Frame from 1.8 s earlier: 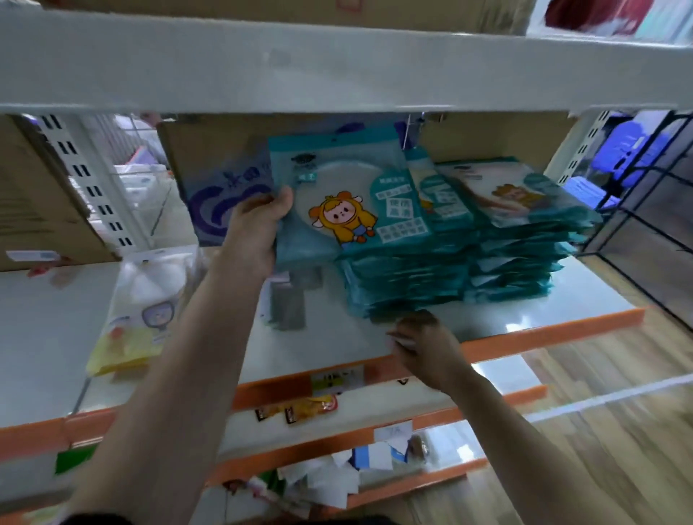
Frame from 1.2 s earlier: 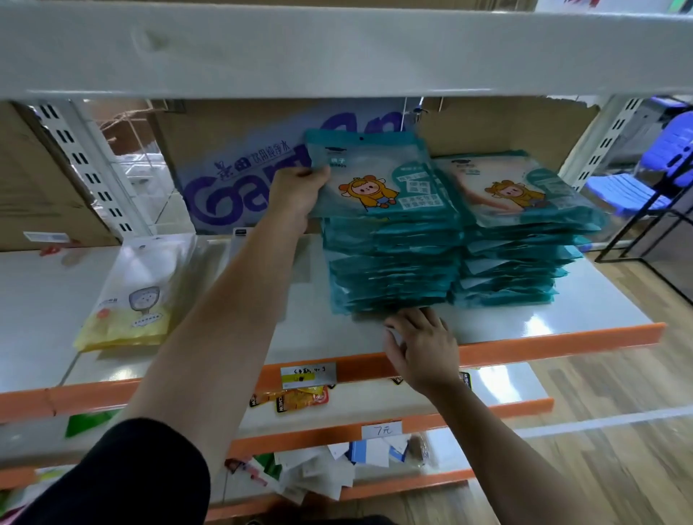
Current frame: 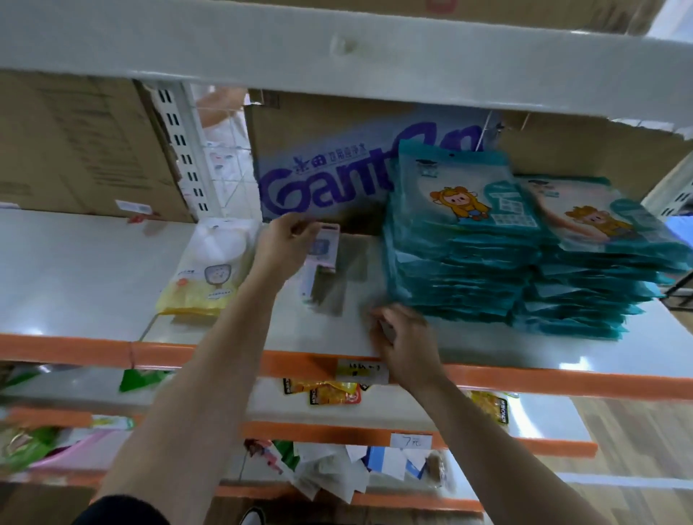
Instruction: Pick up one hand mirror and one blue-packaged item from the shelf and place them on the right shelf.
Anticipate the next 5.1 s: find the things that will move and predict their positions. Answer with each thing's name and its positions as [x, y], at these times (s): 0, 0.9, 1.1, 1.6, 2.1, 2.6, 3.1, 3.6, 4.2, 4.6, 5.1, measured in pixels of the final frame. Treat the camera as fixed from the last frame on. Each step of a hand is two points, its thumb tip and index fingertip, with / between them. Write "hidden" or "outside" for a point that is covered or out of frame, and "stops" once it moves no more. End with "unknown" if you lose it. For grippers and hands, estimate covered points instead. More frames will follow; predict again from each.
square hand mirror: [321, 255] [321, 255] [321, 255] [321, 255] [321, 255] [321, 255] [321, 255] [313, 255] [315, 258] [308, 262] [319, 258]
left hand: [316, 223]/[321, 225] [205, 252]/[202, 244] [206, 251]/[205, 238] [201, 248]/[205, 244] [200, 245]/[203, 237] [199, 248]/[196, 240] [191, 249]/[190, 252] [254, 227]/[256, 215] [301, 256]/[306, 245] [297, 261]/[295, 247] [323, 242]/[309, 208]
right hand: [372, 321]/[370, 319] [243, 258]/[253, 249] [236, 255]/[238, 250] [219, 255]/[230, 244] [201, 311]/[224, 293] [204, 310]/[226, 281] [206, 312]/[227, 282] [314, 264]/[313, 252] [325, 268]/[326, 253] [321, 275]/[324, 256] [356, 299]/[353, 281]

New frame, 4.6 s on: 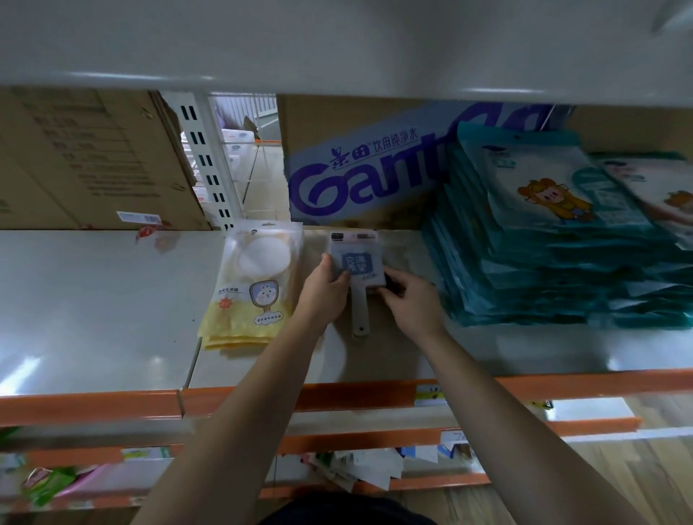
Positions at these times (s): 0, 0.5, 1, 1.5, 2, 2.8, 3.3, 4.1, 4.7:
teal cartoon packet: [544, 183] [544, 183] [544, 183] [535, 183] [534, 183] [518, 186] [534, 186] [522, 188] [522, 188]
square hand mirror: [357, 272] [379, 271] [378, 280] stops
tall stack of teal packets: [531, 255] [531, 255] [531, 255] [517, 264] [518, 263] [511, 266] [526, 267] [513, 264] [513, 264]
left hand: [346, 273]/[339, 254] [379, 250]/[359, 211] [468, 260]/[447, 255] [463, 270]/[485, 270] [474, 257]/[499, 260] [459, 202]/[457, 195] [531, 216]/[516, 188] [480, 227]/[474, 207] [400, 240]/[389, 217]
right hand: [377, 287]/[376, 264] [424, 313]/[417, 292] [547, 343]/[528, 338] [585, 334]/[573, 305] [559, 319]/[553, 283] [601, 280]/[616, 223] [614, 240]/[622, 203] [616, 251]/[623, 216] [528, 296]/[513, 269]

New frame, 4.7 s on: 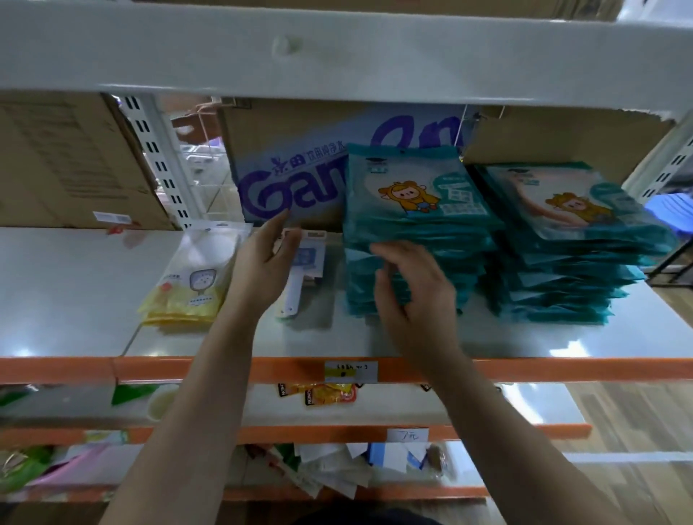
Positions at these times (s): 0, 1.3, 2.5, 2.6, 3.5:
stack of teal packets with peach contents: [568, 240] [568, 240] [554, 241] [552, 241] [542, 240]
left hand: [296, 227]/[296, 209] [292, 243]/[279, 212] [581, 212]/[542, 217] [572, 212]/[539, 211] [544, 249]/[495, 246]
right hand: [383, 269]/[375, 247] [303, 303]/[302, 286] [681, 213]/[619, 225] [668, 217]/[613, 230] [663, 266]/[599, 270]

